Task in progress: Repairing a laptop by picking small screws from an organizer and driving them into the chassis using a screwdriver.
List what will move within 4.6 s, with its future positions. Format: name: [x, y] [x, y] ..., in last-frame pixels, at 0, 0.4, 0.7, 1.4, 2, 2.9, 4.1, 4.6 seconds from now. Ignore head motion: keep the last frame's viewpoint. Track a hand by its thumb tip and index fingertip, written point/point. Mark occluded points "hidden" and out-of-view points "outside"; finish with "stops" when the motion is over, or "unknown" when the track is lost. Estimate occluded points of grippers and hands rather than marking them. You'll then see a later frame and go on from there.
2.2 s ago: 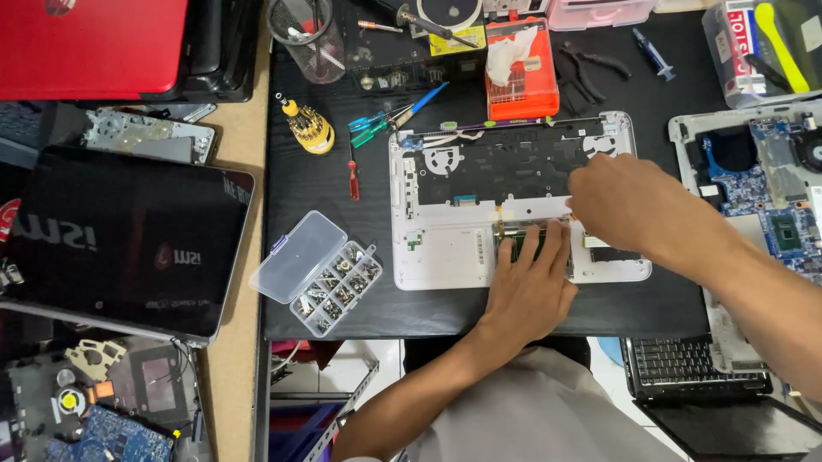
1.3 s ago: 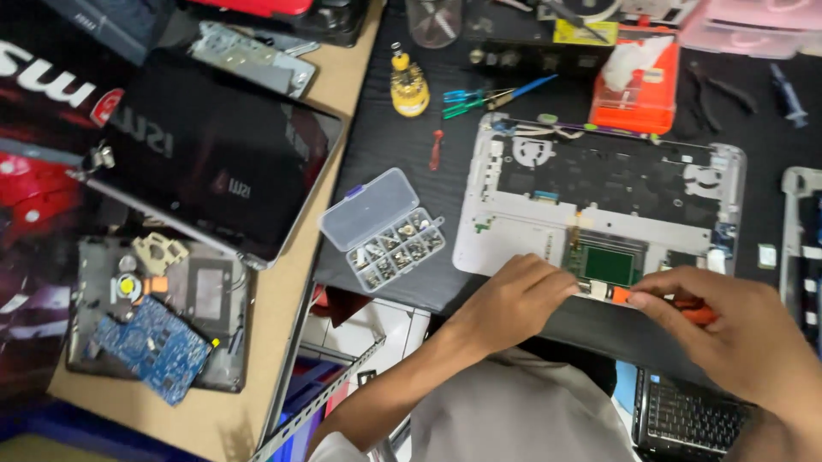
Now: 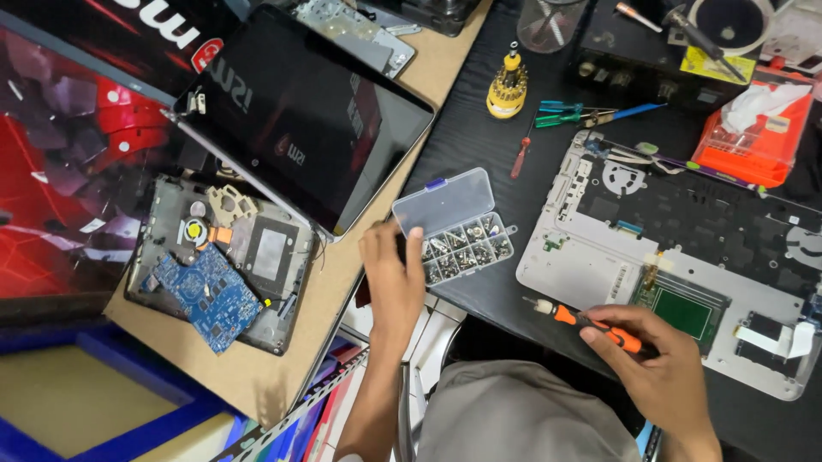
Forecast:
clear plastic screw organizer box: [455, 230] [471, 228] [499, 234] [627, 272] [633, 278] [533, 252] [462, 221] [462, 221]
orange and black screwdriver: [596, 329] [631, 329] [671, 342] [713, 410] [675, 370] [624, 294] [534, 250] [523, 253]
left hand: [416, 235]/[404, 218] [423, 229]/[429, 235] [445, 231]/[449, 236] [569, 254]/[568, 256] [578, 257]/[576, 263] [488, 237]/[493, 247] [464, 282]/[442, 246] [470, 274]/[465, 263]
right hand: [589, 333]/[591, 319] [620, 331]/[635, 315] [654, 345]/[676, 336] [705, 385]/[726, 385] [646, 361]/[667, 357] [606, 293]/[614, 276] [533, 241]/[537, 240] [526, 245]/[532, 244]

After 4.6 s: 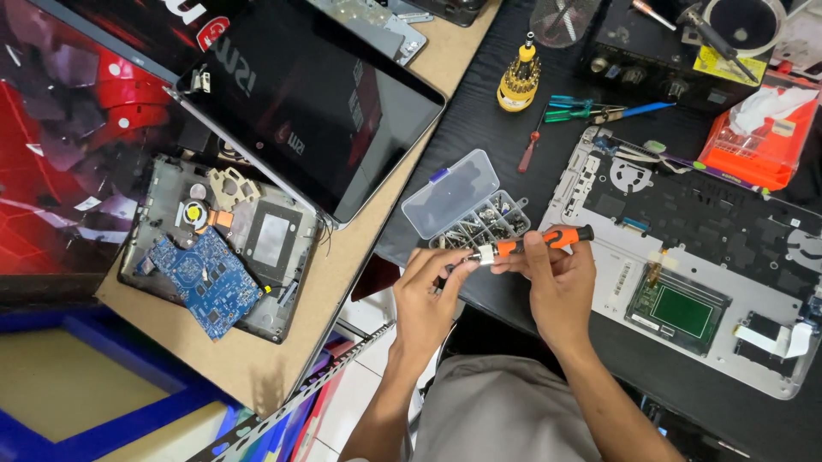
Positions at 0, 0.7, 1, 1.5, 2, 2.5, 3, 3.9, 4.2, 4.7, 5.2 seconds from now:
orange and black screwdriver: [529, 244] [530, 246] [531, 245] [532, 245] [593, 258] [637, 283] [662, 293] outside outside outside outside
left hand: [475, 263]/[470, 252] [467, 266]/[462, 254] [465, 263]/[464, 256] [473, 266]/[466, 255] [510, 264]/[508, 264] [543, 258]/[534, 282] [570, 270]/[555, 291] [760, 342]/[774, 317] [785, 346]/[801, 337] [745, 347]/[761, 308] [746, 339]/[749, 304]
right hand: [533, 235]/[538, 235] [535, 237]/[540, 238] [534, 237]/[539, 239] [536, 235]/[539, 237] [596, 248]/[596, 251] [630, 268]/[637, 270] [666, 283]/[672, 288] outside outside outside [821, 307]/outside

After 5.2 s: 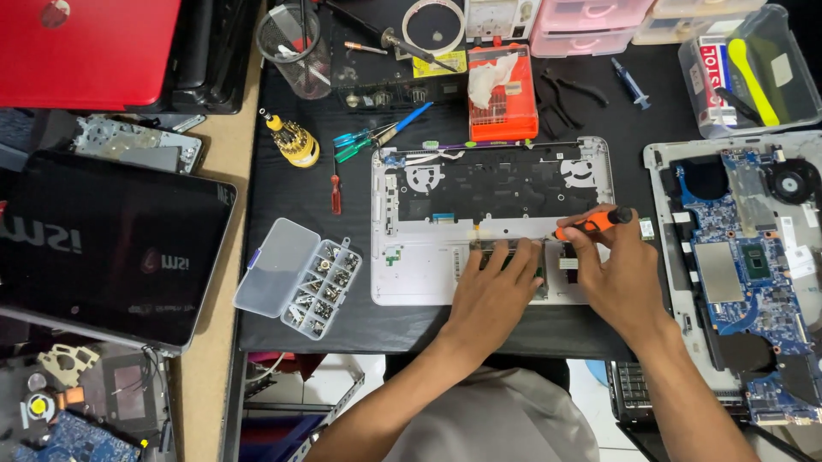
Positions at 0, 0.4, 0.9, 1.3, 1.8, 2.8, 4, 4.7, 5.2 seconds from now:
orange and black screwdriver: [591, 225] [572, 228] [570, 225] [546, 237] [545, 233] [545, 236] [545, 240] [580, 237] [551, 282]
left hand: [545, 277]/[537, 246] [538, 281]/[534, 241] [542, 278]/[534, 240] [546, 280]/[534, 244] [548, 282]/[534, 243] [546, 282]/[532, 244] [544, 283]/[535, 246] [531, 261]/[523, 236] [472, 283]/[494, 265]
right hand: [569, 229]/[590, 215] [550, 244]/[560, 229] [554, 228]/[564, 224] [546, 229]/[583, 243] [591, 252]/[547, 216] [590, 246]/[552, 241] [547, 232]/[588, 257] [585, 245]/[580, 240] [543, 293]/[543, 275]

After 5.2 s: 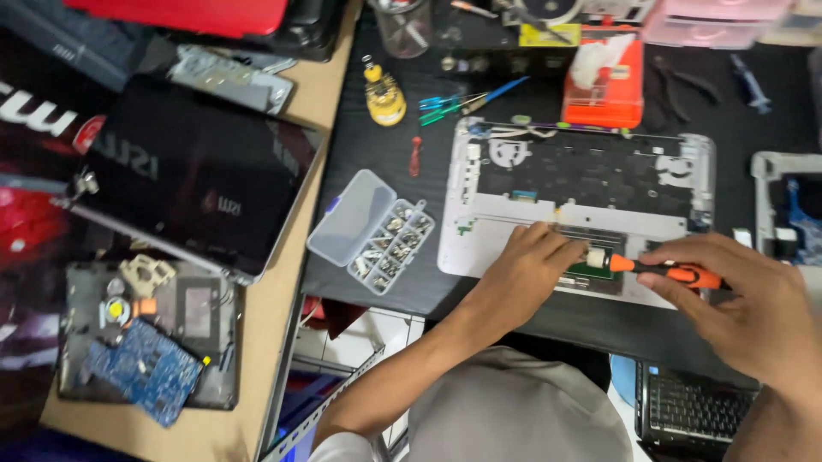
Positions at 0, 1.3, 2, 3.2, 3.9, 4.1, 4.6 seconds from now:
clear plastic screw organizer box: [372, 234] [373, 235] [505, 222] [567, 238] [567, 242] [566, 243] [574, 248]
orange and black screwdriver: [655, 269] [673, 237] [634, 291] [661, 364] [665, 366] [652, 375] [676, 370]
left hand: [552, 263]/[584, 247] [328, 259]/[342, 267] [427, 235]/[433, 246] [483, 235]/[492, 243] [491, 239]/[492, 251] [494, 241]/[489, 256] [492, 246]/[494, 256]
right hand: [644, 279]/[646, 261] [680, 245]/[663, 235] [632, 310]/[643, 296] [603, 346]/[597, 322] [600, 360]/[593, 324] [580, 359]/[583, 331] [610, 349]/[616, 331]

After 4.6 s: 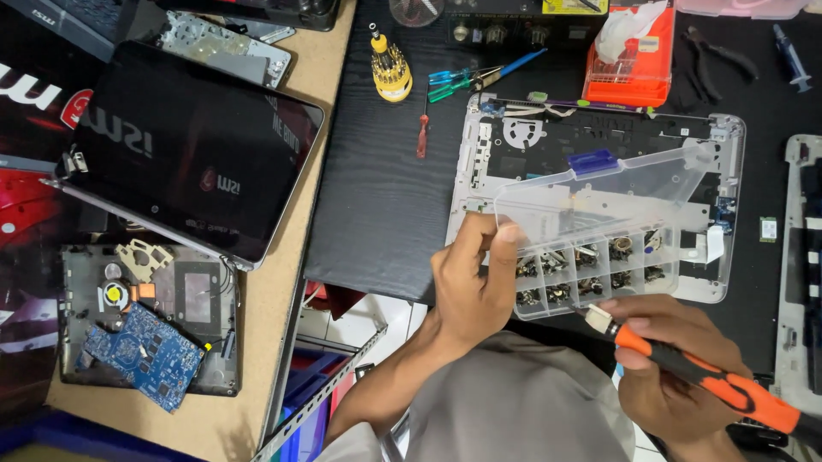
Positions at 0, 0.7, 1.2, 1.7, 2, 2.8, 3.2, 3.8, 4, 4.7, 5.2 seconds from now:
clear plastic screw organizer box: [593, 237] [596, 235] [594, 234] [594, 235] [594, 234] [578, 232] [574, 229] [457, 223] [413, 214] [383, 211] [411, 211]
orange and black screwdriver: [700, 370] [711, 369] [711, 370] [690, 376] [679, 372] [632, 354] [628, 352] [551, 256] [507, 236] [463, 220] [521, 280]
left hand: [506, 235]/[507, 245] [506, 231]/[507, 246] [506, 233]/[508, 244] [506, 233]/[511, 243] [510, 233]/[510, 246] [506, 231]/[500, 246] [501, 229]/[498, 241] [400, 228]/[414, 241] [364, 230]/[378, 244] [338, 230]/[353, 242] [347, 229]/[370, 241]
right hand: [629, 346]/[634, 325] [651, 350]/[653, 327] [652, 352]/[654, 324] [626, 345]/[633, 329] [607, 342]/[614, 328] [569, 326]/[576, 311] [566, 325]/[576, 308] [497, 263]/[507, 256] [466, 246]/[470, 243] [432, 232]/[433, 230] [475, 284]/[476, 265]

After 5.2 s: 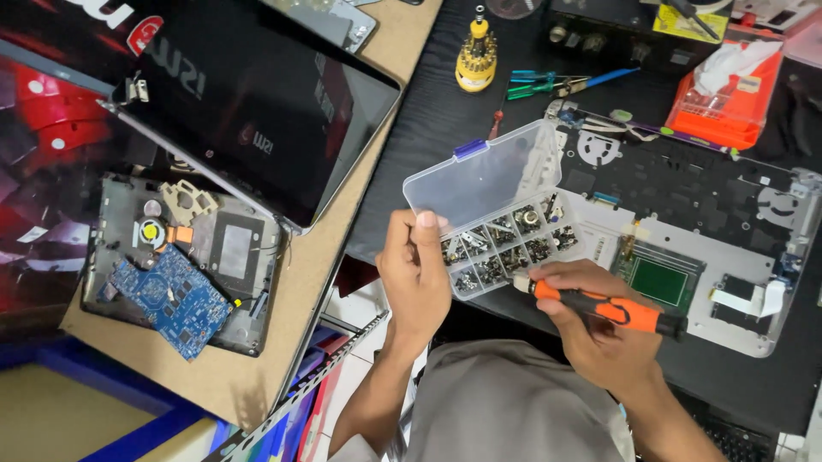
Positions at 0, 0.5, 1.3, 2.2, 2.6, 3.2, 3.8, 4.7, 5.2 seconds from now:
clear plastic screw organizer box: [493, 213] [504, 220] [501, 226] [525, 232] [525, 232] [531, 238] [534, 238] [535, 241] [500, 226]
orange and black screwdriver: [598, 305] [602, 337] [550, 360] [576, 382] [601, 395] [627, 368] [614, 374] [580, 346] [592, 294]
left hand: [425, 219]/[441, 235] [440, 222]/[454, 234] [442, 224]/[454, 240] [464, 233]/[474, 244] [463, 235]/[474, 243] [470, 241]/[477, 252] [473, 242]/[480, 252] [478, 245]/[482, 254] [445, 226]/[457, 243]
right hand: [546, 301]/[552, 281] [555, 313]/[542, 302] [510, 324]/[523, 318] [543, 323]/[536, 312] [550, 348]/[574, 331] [559, 347]/[582, 323] [542, 350]/[569, 314] [522, 332]/[540, 302] [532, 289]/[543, 273]

